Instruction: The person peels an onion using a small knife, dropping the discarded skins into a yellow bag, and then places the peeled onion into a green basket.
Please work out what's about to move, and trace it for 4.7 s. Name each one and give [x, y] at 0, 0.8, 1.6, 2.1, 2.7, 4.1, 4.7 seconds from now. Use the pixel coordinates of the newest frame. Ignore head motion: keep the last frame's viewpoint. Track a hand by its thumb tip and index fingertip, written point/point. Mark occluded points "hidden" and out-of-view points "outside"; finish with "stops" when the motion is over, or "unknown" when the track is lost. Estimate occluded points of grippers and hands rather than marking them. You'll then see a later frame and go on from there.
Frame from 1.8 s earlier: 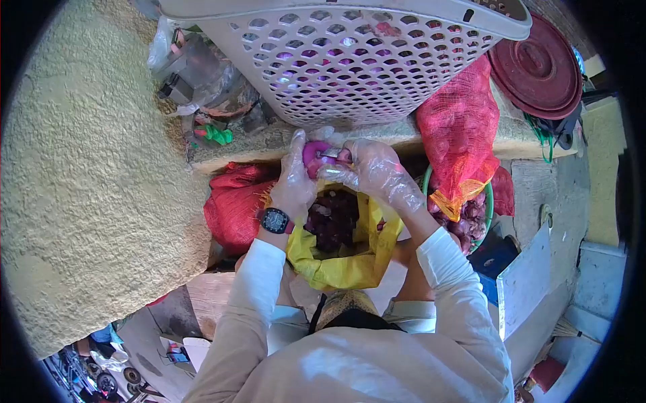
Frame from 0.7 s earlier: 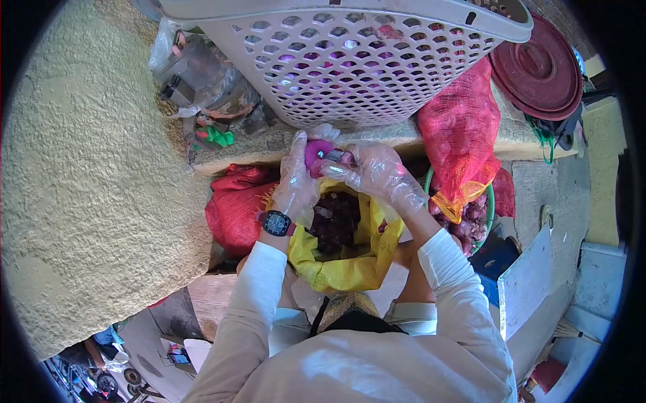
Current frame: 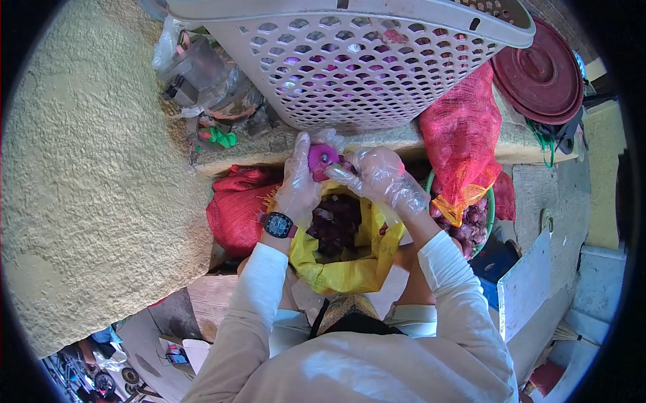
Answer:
left hand: [301, 136]/[322, 136] [299, 134]/[319, 140] [307, 134]/[325, 142] [290, 140]/[302, 139] [300, 136]/[320, 139] [291, 136]/[311, 139] [316, 157]/[315, 145]
right hand: [329, 174]/[351, 171] [330, 177]/[351, 167] [331, 183]/[350, 173] [327, 201]/[345, 181] [329, 188]/[352, 168] [328, 196]/[347, 171] [329, 190]/[350, 173]

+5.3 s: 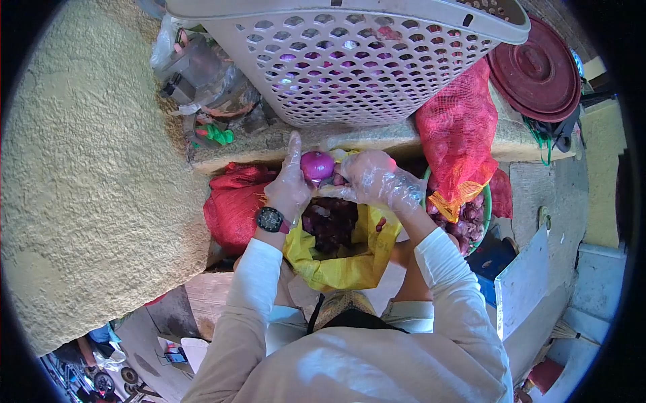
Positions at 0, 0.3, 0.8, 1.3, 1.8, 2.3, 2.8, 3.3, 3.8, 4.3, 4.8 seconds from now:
small pink-handled knife: [341, 178] [336, 189] [337, 190] [345, 162] [345, 161] [344, 168] [338, 186] [344, 159] [344, 166] [342, 169] [344, 162]
left hand: [291, 133]/[315, 144] [296, 135]/[321, 146] [310, 138]/[320, 142] [297, 133]/[312, 137] [309, 137]/[324, 147] [310, 138]/[322, 151] [297, 132]/[314, 140] [306, 135]/[318, 143] stops
right hand: [327, 196]/[347, 183] [326, 206]/[344, 193] [330, 208]/[345, 192] [326, 193]/[347, 164] [326, 188]/[348, 165] [326, 180]/[348, 179] [325, 203]/[345, 192] [326, 186]/[349, 164] [326, 180]/[347, 175] [324, 194]/[346, 174] [325, 182]/[348, 170]

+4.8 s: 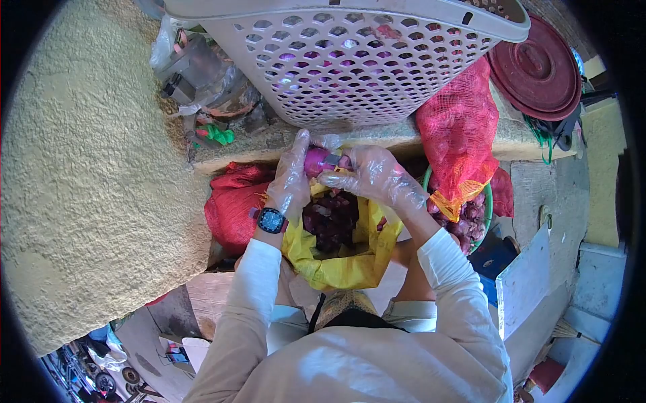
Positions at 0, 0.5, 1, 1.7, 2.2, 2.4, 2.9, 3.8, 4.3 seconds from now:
small pink-handled knife: [344, 161] [335, 188] [344, 158] [340, 171] [343, 160] [345, 156] [342, 162] [345, 153] [344, 159]
left hand: [305, 133]/[320, 142] [294, 130]/[312, 140] [307, 135]/[323, 148] [311, 136]/[322, 143] [301, 133]/[317, 145] [310, 169]/[313, 137] [317, 137]/[323, 145] [300, 131]/[312, 140] [305, 132]/[318, 140]
right hand: [326, 181]/[348, 169] [322, 208]/[344, 189] [325, 184]/[351, 164] [323, 190]/[348, 178] [325, 192]/[348, 168] [326, 183]/[351, 163] [325, 180]/[350, 168] [325, 178]/[350, 159] [325, 177]/[351, 166]

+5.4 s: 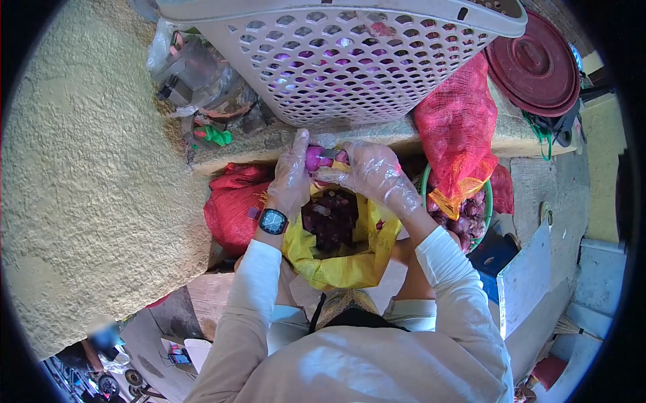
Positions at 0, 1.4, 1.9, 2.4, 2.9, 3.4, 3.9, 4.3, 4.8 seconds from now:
small pink-handled knife: [341, 156] [340, 161] [343, 156] [344, 156] [342, 162] [339, 170] [343, 153] stops
left hand: [302, 131]/[316, 142] [299, 131]/[316, 140] [301, 130]/[314, 133] [301, 129]/[315, 132] [302, 130]/[318, 140] [286, 132]/[306, 141] [297, 130]/[314, 137] stops
right hand: [323, 178]/[347, 161] [323, 173]/[346, 167] [324, 171]/[349, 164] [324, 169]/[350, 162] [322, 174]/[346, 167] [321, 192]/[343, 172] [324, 181]/[349, 159] [322, 178]/[344, 161] [323, 170]/[344, 166]

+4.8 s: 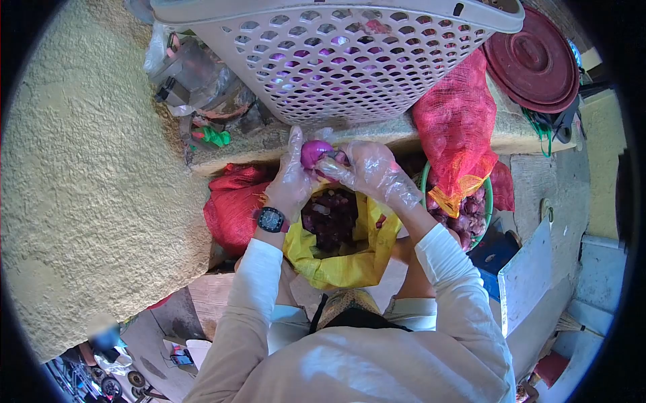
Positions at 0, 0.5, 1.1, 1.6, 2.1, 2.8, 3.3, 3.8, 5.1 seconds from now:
shiny purple onion: [316, 154] [314, 153] [304, 146] [307, 146] [311, 149] [293, 151] [302, 152] [307, 151] [314, 157]
small pink-handled knife: [340, 157] [336, 172] [345, 155] [344, 144] [339, 148] [337, 176] [337, 151] [338, 155] [337, 156]
left hand: [299, 129]/[320, 136] [295, 129]/[313, 134] [289, 129]/[301, 128] [294, 140]/[303, 134] [298, 138]/[309, 136] [279, 130]/[289, 132] [301, 151]/[289, 136] [303, 133]/[307, 133] [298, 132]/[319, 143]
right hand: [321, 169]/[342, 165] [320, 189]/[343, 174] [321, 187]/[340, 160] [319, 165]/[342, 155] [319, 163]/[334, 154] [321, 188]/[335, 190] [311, 171]/[326, 158] [318, 165]/[325, 163] [319, 174]/[341, 160]

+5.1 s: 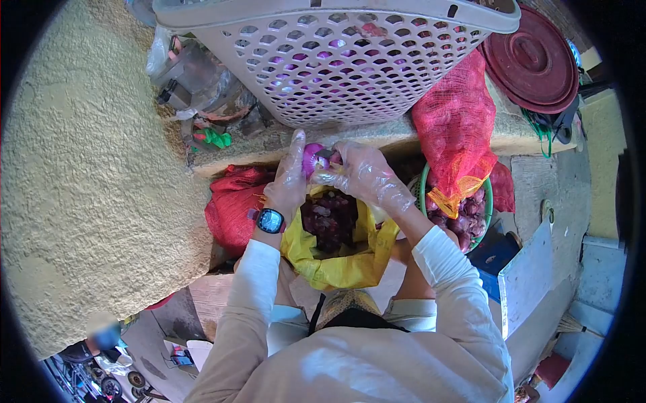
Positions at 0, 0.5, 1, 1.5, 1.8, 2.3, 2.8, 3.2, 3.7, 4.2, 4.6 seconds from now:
shiny purple onion: [314, 158] [314, 158] [307, 153] [322, 157] [286, 126] hidden hidden hidden hidden hidden hidden
small pink-handled knife: [336, 157] [336, 165] [340, 189] [341, 191] [338, 196] [336, 196] [371, 167] hidden hidden hidden [370, 183]
dark red unpeeled onion: hidden hidden hidden hidden hidden hidden hidden hidden hidden [477, 209] [347, 195]
left hand: [298, 134]/[319, 144] [297, 132]/[318, 144] [301, 139]/[308, 132] [341, 171]/[322, 126] [323, 146]/[279, 107] [274, 72]/[262, 48] [301, 98]/[297, 71] [323, 154]/[325, 124] [342, 208]/[339, 186] [338, 205]/[333, 185] [344, 187]/[355, 175]
right hand: [318, 176]/[340, 162] [317, 171]/[333, 168] [329, 210]/[348, 194] [331, 206]/[344, 189] [331, 210]/[346, 196] [330, 210]/[344, 196] [367, 187]/[374, 172] [467, 212]/[477, 212] [449, 224]/[465, 215] [471, 212]/[483, 208] [348, 195]/[366, 180]

